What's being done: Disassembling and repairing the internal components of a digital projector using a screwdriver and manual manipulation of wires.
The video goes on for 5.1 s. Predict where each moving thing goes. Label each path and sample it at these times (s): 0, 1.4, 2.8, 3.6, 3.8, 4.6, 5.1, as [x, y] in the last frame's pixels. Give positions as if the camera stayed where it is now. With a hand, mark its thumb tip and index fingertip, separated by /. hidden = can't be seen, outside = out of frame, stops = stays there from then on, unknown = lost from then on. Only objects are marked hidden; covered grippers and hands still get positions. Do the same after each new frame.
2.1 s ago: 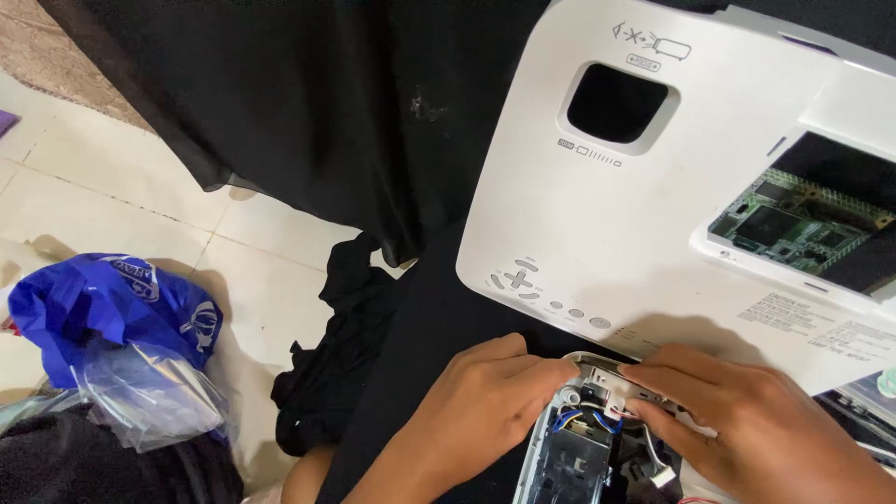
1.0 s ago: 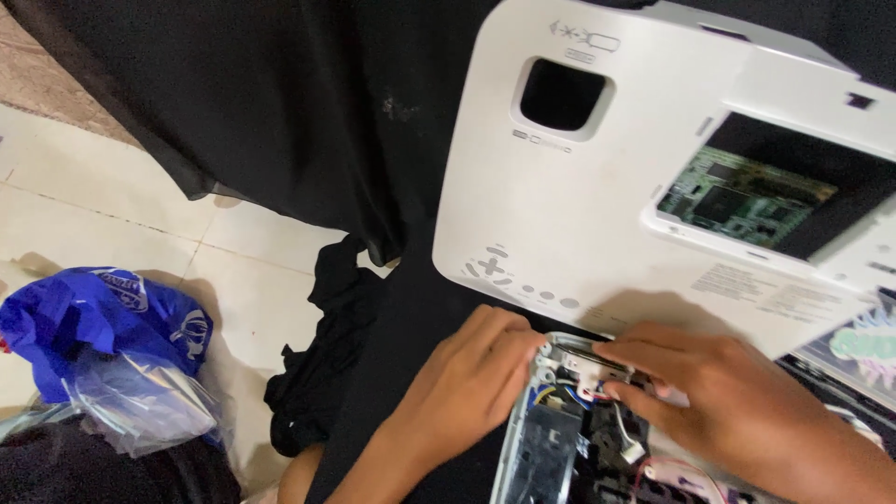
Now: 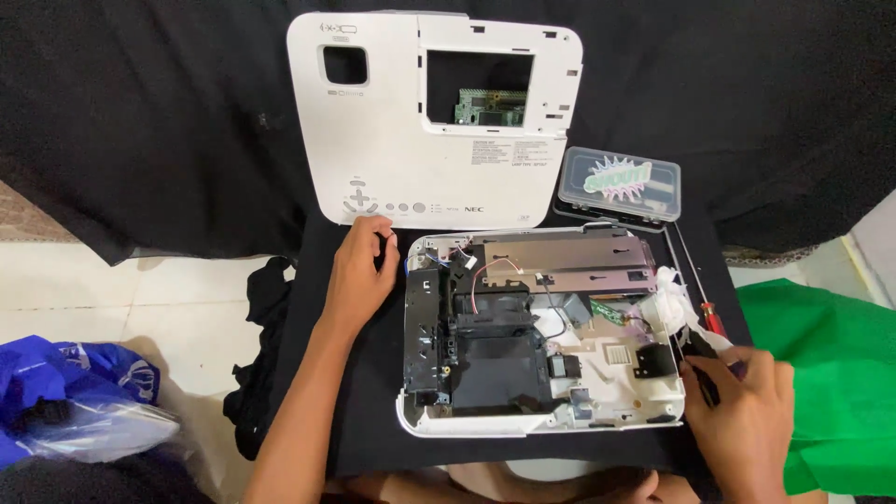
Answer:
long screwdriver with clear handle and red collar: hidden [794, 234] [592, 158] [593, 157] [599, 155] [607, 156] [606, 155]
left hand: [392, 241]/[391, 230] [395, 238]/[394, 229] [420, 251]/[411, 223] [420, 251]/[413, 226] [418, 249]/[409, 237] [399, 241]/[395, 229] [399, 241]/[394, 231]
right hand: [687, 367]/[693, 356] [781, 286]/[753, 259] [531, 173]/[512, 175] [533, 173]/[511, 173] [536, 169]/[518, 175] stops

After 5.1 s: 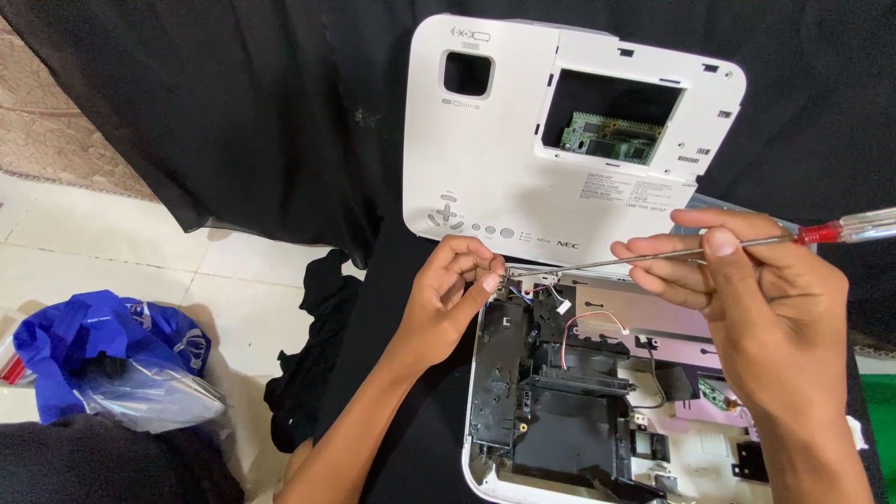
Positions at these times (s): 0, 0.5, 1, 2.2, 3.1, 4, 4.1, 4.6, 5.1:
long screwdriver with clear handle and red collar: [808, 235] [805, 240] [786, 252] [789, 252] [670, 175] [640, 178] [638, 181] [628, 185] [623, 191]
left hand: [496, 277]/[491, 263] [497, 277]/[492, 265] [492, 271]/[487, 260] [490, 271]/[491, 257] [486, 289]/[490, 278] stops
right hand: [708, 231]/[670, 226] [694, 231]/[655, 263] [675, 241]/[646, 238] [683, 239]/[645, 260] [602, 196]/[586, 225] [585, 197]/[569, 228] [577, 199]/[564, 232] [569, 204]/[558, 237] [562, 207]/[553, 241]

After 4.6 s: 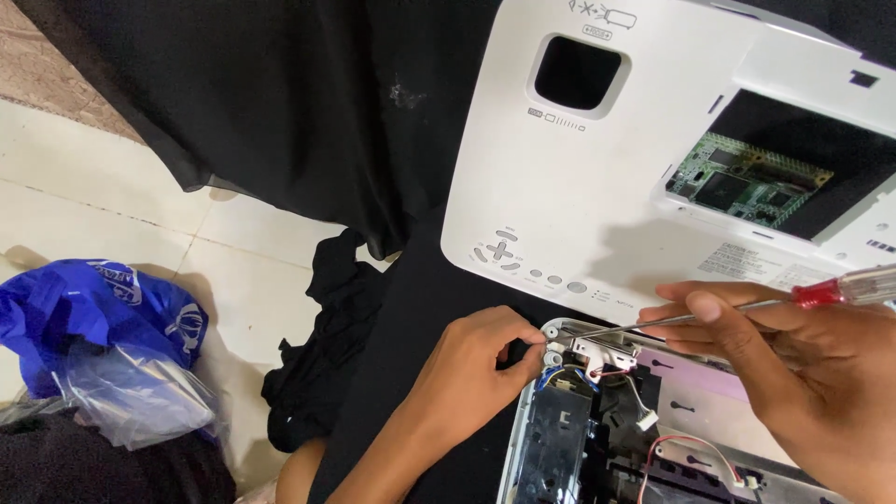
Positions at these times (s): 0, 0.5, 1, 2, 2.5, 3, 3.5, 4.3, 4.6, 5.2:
long screwdriver with clear handle and red collar: [806, 295] [795, 303] [794, 310] [783, 376] [810, 363] [808, 360] [799, 345] [746, 319] [744, 316] [758, 333]
left hand: [538, 351]/[541, 352] [536, 353]/[544, 350] [530, 353]/[544, 344] [539, 350]/[549, 342] [537, 349]/[547, 343] [540, 351]/[546, 345] [543, 352]/[542, 341] [513, 362]/[513, 344] [492, 358]/[491, 355] [544, 357]/[549, 329]
right hand: [696, 299]/[661, 331] [683, 301]/[651, 333] [684, 318]/[644, 332] [680, 360]/[639, 369] [689, 335]/[652, 327] [694, 332]/[660, 325] [737, 321]/[690, 310] [688, 312]/[651, 302] [687, 306]/[649, 304] [777, 310]/[728, 299]

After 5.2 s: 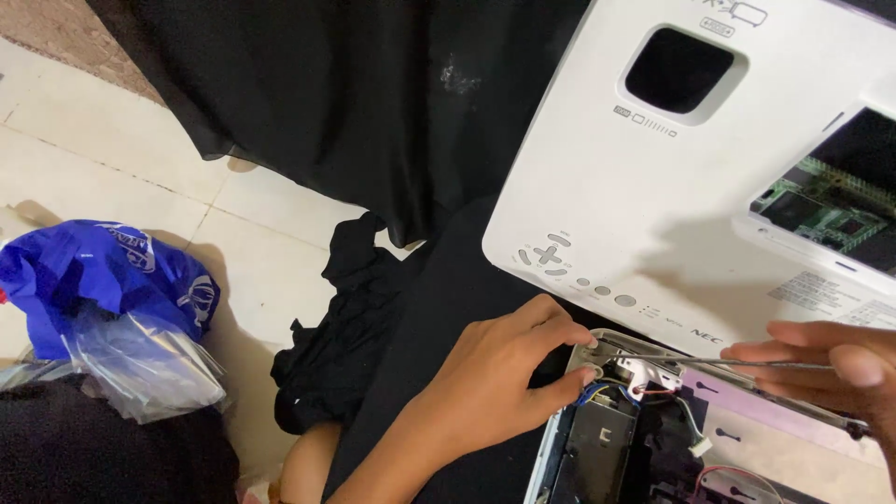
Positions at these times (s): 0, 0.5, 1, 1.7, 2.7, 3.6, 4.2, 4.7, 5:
long screwdriver with clear handle and red collar: [812, 365] [822, 372] [829, 376] [834, 382] [893, 373] [880, 373] [884, 378] [888, 331] [862, 322]
left hand: [588, 372]/[592, 342] [593, 368]/[595, 358] [593, 366]/[602, 355] [594, 366]/[608, 366] [576, 352]/[610, 348] [581, 353]/[593, 351] [572, 358]/[590, 347] [578, 359]/[589, 358] [582, 372]/[593, 371]
right hand: [840, 344]/[778, 325] [849, 354]/[785, 324] [861, 360]/[787, 328] [864, 364]/[791, 330] [797, 343]/[738, 329] [748, 344]/[695, 361] [742, 336]/[694, 334] [780, 358]/[720, 338] [788, 365]/[726, 377]

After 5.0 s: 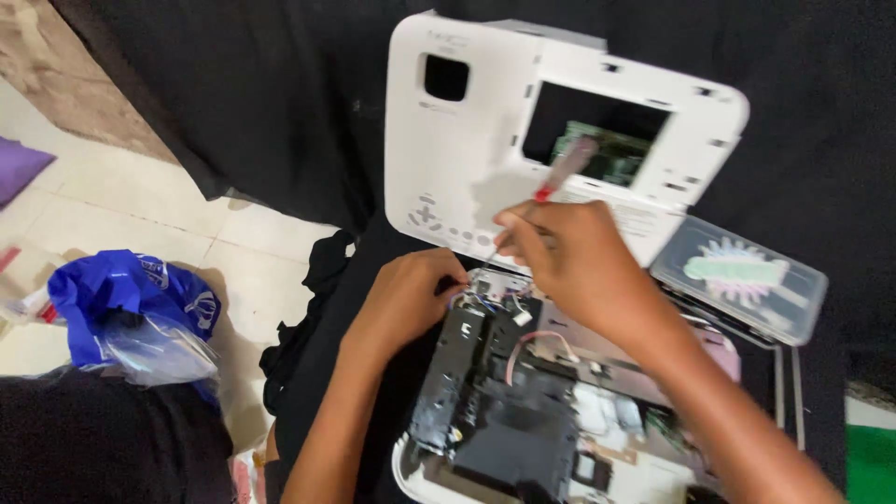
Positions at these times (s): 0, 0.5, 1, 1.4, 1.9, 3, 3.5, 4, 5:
long screwdriver with clear handle and red collar: [543, 193] [522, 206] [539, 245] [482, 254] [463, 213] [441, 217] [443, 208] [464, 202] [490, 181]
right hand: [501, 221]/[496, 248] [501, 236]/[499, 262] [517, 215]/[577, 128] [493, 242]/[468, 176] [458, 176]/[452, 148] [453, 186]/[442, 172] [421, 185]/[425, 156] [456, 155]/[462, 173] [497, 144]/[542, 193]

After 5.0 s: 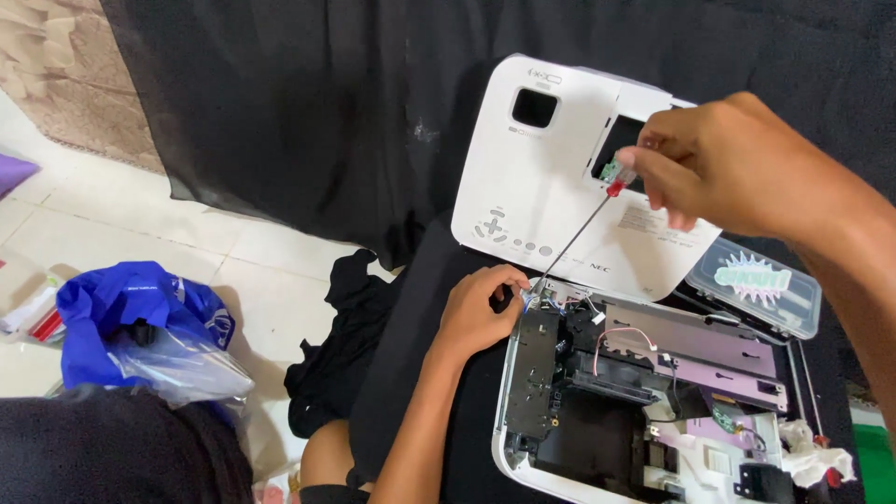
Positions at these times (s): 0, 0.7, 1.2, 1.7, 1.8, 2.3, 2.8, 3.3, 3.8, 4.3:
long screwdriver with clear handle and red collar: [615, 189] [650, 186] [643, 192] [621, 209] [633, 203] [653, 208] [644, 205] [647, 196] [649, 207] [631, 238]
right hand: [627, 159]/[663, 200] [677, 151]/[665, 187] [675, 158]/[655, 182] [646, 184]/[637, 197] [657, 184]/[650, 189] [685, 186]/[674, 197] [671, 183]/[661, 190] [685, 174]/[658, 174] [702, 191]/[671, 175] [607, 272]/[601, 176]

